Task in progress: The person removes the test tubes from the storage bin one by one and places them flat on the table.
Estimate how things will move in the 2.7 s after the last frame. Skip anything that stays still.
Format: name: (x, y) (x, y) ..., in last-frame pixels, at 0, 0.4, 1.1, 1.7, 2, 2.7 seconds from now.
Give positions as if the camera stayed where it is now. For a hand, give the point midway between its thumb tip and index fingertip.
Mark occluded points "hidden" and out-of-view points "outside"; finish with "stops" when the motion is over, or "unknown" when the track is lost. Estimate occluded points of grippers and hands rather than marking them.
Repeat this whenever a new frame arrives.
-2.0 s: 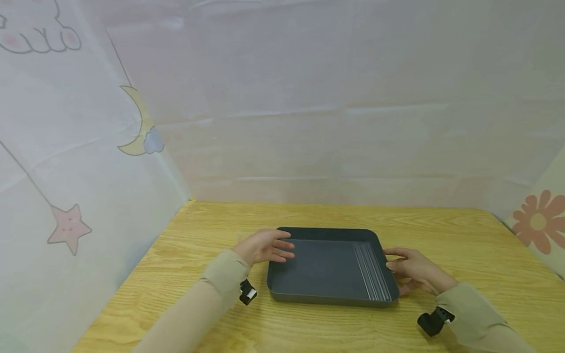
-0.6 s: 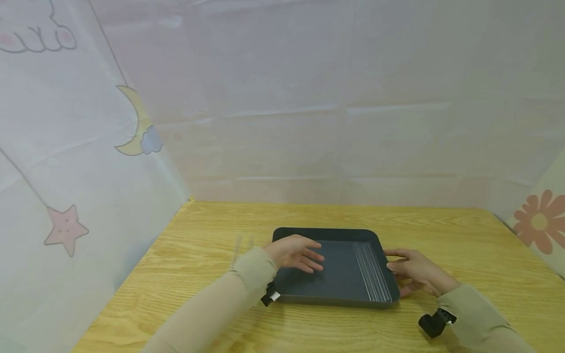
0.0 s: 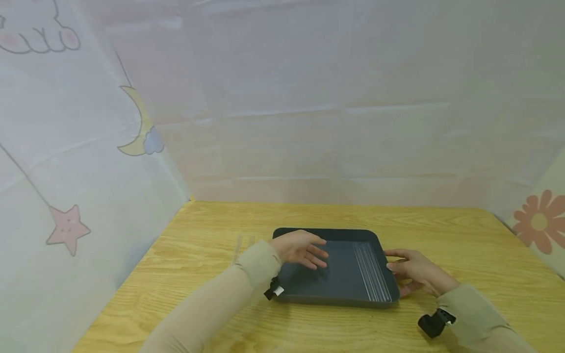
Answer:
left hand: (332, 243) (339, 244) (355, 256) (361, 258) (366, 259) (373, 259)

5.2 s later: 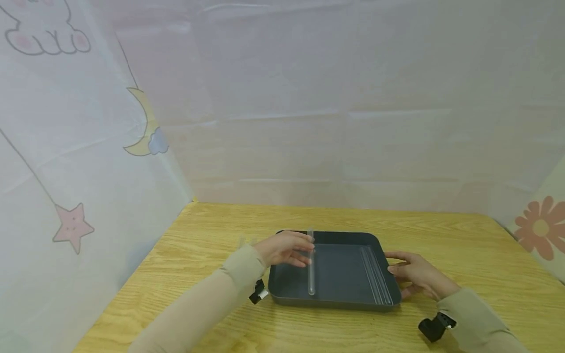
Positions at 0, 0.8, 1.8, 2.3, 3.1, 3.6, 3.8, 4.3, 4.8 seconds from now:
clear test tube: (312, 263) (293, 263) (271, 263) (261, 264) (246, 263) (237, 262) (234, 263) (226, 262) (224, 262)
left hand: (319, 243) (303, 245) (278, 247) (268, 247) (253, 247) (244, 247) (241, 247) (234, 246) (233, 245)

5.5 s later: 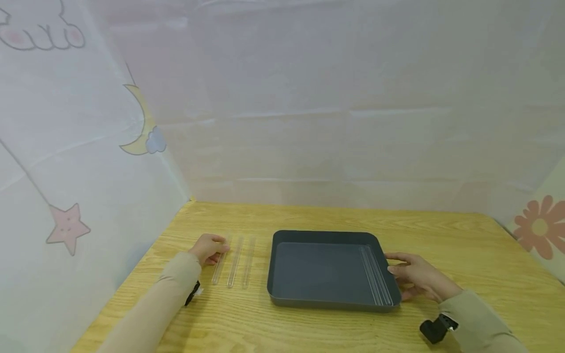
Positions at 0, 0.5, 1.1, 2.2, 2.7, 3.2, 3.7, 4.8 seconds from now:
left hand: (232, 246) (226, 243) (237, 242) (272, 246) (284, 247) (291, 245) (299, 245) (320, 248)

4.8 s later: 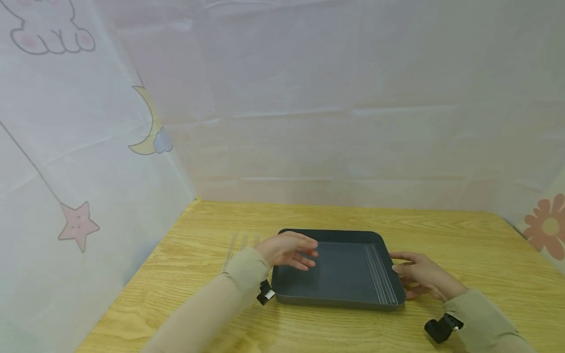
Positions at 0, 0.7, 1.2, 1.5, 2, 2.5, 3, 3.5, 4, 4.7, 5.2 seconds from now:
clear test tube: (376, 274) (376, 274) (376, 274) (376, 274) (376, 274) (376, 274) (376, 274) (377, 273) (369, 269) (352, 264) (340, 262)
left hand: (323, 246) (338, 248) (345, 245) (354, 248) (363, 255) (371, 258) (378, 263) (387, 266) (378, 262) (361, 249) (349, 245)

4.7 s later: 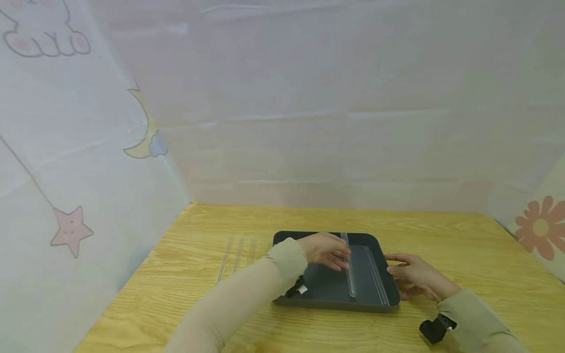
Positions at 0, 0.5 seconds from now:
clear test tube: (349, 266) (337, 264)
left hand: (357, 251) (346, 247)

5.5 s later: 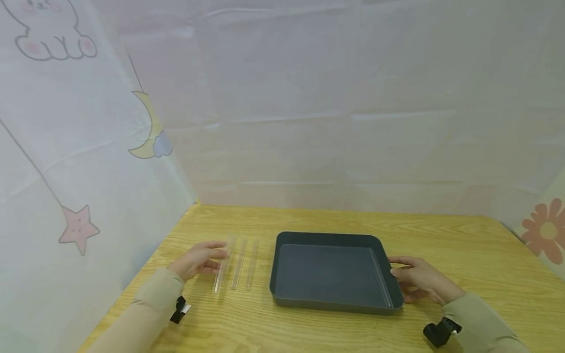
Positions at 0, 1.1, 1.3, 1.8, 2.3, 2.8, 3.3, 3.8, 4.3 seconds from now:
left hand: (231, 252) (224, 249) (224, 250) (224, 248) (216, 244) (222, 244) (237, 245) (249, 246) (264, 249)

